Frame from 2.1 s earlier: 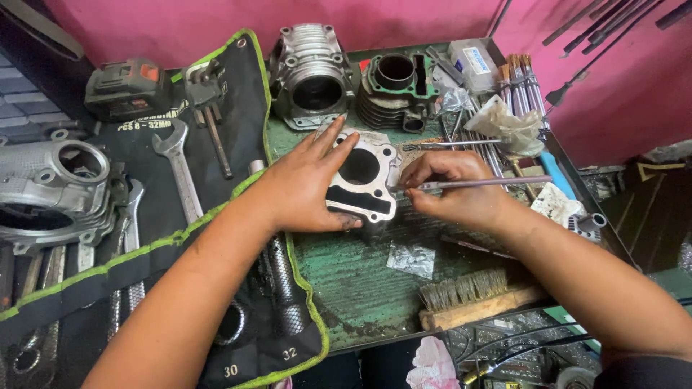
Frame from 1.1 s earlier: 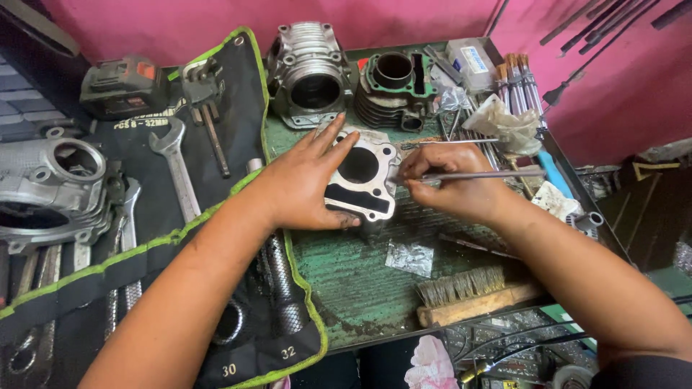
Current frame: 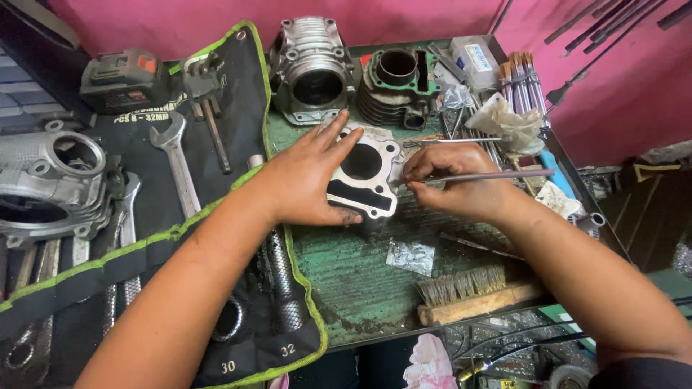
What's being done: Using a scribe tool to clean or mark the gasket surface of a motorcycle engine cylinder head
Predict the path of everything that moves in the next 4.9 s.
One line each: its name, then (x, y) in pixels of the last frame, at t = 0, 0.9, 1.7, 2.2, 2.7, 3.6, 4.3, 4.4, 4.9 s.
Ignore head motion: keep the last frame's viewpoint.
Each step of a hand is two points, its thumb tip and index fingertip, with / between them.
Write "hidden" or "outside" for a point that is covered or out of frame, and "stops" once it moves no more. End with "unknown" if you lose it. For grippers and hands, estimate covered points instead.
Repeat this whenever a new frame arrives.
thin purple-handled brush tool: (472, 177) (473, 179) (472, 184) (471, 195) (469, 201) (473, 170) (476, 167) (477, 166) (477, 161)
right hand: (405, 187)/(417, 183) (404, 188)/(409, 187) (405, 176)/(415, 178) (402, 185)/(408, 187) (400, 189)/(404, 195) (409, 177)/(412, 177) (408, 182)/(413, 183) (407, 180)/(412, 180) (409, 191)/(413, 190)

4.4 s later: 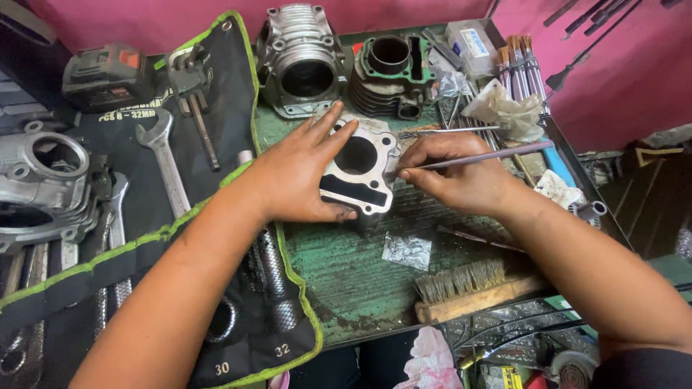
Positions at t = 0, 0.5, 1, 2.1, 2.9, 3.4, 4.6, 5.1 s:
thin purple-handled brush tool: (472, 159) (473, 153) (470, 147) (467, 141) (468, 145) (469, 140) (470, 147) (472, 140)
right hand: (400, 175)/(406, 174) (402, 186)/(406, 185) (402, 177)/(405, 183) (404, 178)/(406, 181) (403, 179)/(407, 189) (402, 164)/(401, 173) (404, 179)/(406, 189) (402, 165)/(405, 174)

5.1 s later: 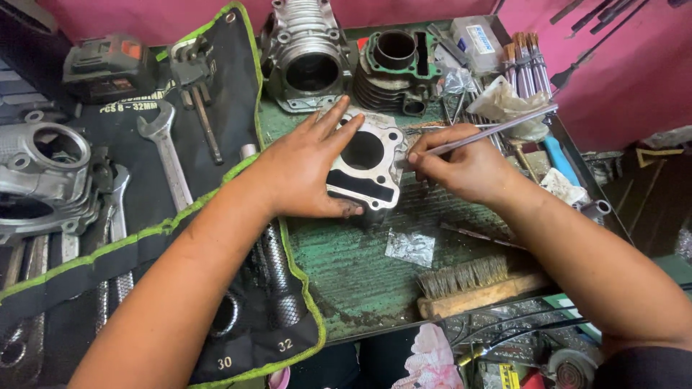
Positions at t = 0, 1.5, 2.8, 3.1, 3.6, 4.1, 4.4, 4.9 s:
right hand: (408, 160)/(410, 170) (413, 167)/(415, 175) (408, 172)/(410, 182) (410, 175)/(414, 180) (411, 169)/(412, 176) (407, 176)/(412, 184) (406, 174)/(413, 182) (410, 178)/(418, 185)

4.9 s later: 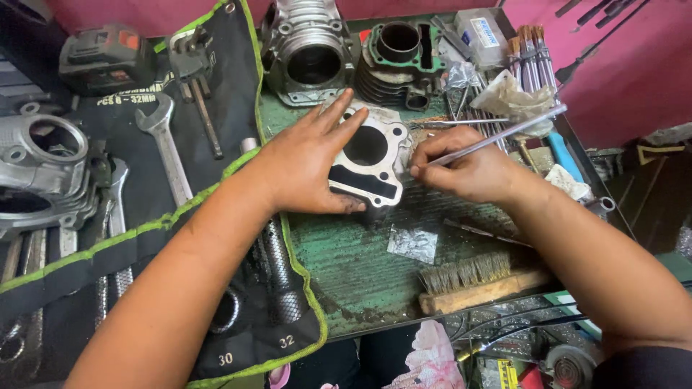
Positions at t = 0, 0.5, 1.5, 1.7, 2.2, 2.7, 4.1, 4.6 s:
thin purple-handled brush tool: (487, 142) (483, 138) (486, 161) (486, 166) (484, 158) (490, 154) (492, 156) (490, 147)
left hand: (359, 218)/(364, 112) (360, 217)/(365, 112) (363, 217)/(362, 113) (364, 213)/(363, 110) (362, 213)/(364, 109) (364, 210)/(365, 108) (377, 179)/(356, 96) (353, 171)/(345, 91)
right hand: (414, 174)/(421, 181) (409, 161)/(411, 171) (410, 159)/(411, 167) (408, 165)/(410, 170) (416, 148)/(415, 151) (416, 146)/(416, 156) (440, 136)/(432, 122) (445, 125)/(448, 115)

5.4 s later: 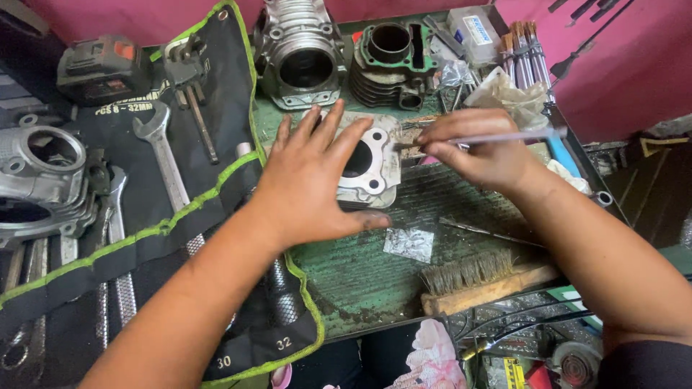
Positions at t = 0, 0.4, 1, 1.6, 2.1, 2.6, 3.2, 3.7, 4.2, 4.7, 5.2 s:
silver engine cylinder block: (348, 161) (345, 162) (346, 162) (347, 162) (349, 162) (349, 161) (348, 159) (351, 136) stops
thin purple-handled brush tool: (481, 138) (485, 170) (461, 209) (472, 139) (473, 142) (475, 131) (480, 138) (482, 156) (465, 159) (468, 155) (471, 151)
left hand: (391, 226)/(373, 116) (364, 225)/(367, 128) (360, 226)/(362, 135) (361, 225)/(363, 135) (365, 224)/(364, 132) (363, 226)/(347, 161) (345, 212)/(352, 170) (349, 199)/(358, 153) (383, 191)/(354, 155) (372, 197)/(353, 159) (375, 192)/(357, 149)
right hand: (427, 149)/(421, 142) (425, 180)/(421, 179) (398, 226)/(395, 224) (412, 149)/(416, 155) (412, 160)/(408, 161) (427, 122)/(418, 118) (433, 135)/(433, 128) (425, 145)/(419, 145) (423, 150)/(416, 145) (421, 149)/(416, 149) (426, 146)/(421, 148)

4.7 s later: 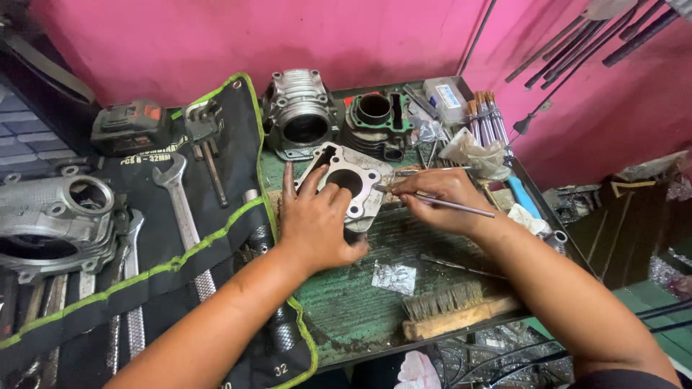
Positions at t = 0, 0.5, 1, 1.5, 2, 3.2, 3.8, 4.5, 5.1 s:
thin purple-handled brush tool: (435, 201) (438, 198) (436, 210) (439, 209) (434, 214) (437, 218) (437, 219) (435, 212) (439, 208)
left hand: (360, 236)/(344, 204) (363, 232)/(347, 196) (363, 225)/(344, 201) (360, 224)/(343, 200) (362, 229)/(362, 177) stops
right hand: (397, 196)/(394, 196) (401, 194)/(398, 195) (397, 202)/(395, 204) (402, 204)/(401, 206) (405, 206)/(403, 203) (401, 211)/(399, 208) (399, 213)/(399, 214) (402, 203)/(403, 201) (404, 201)/(404, 198)

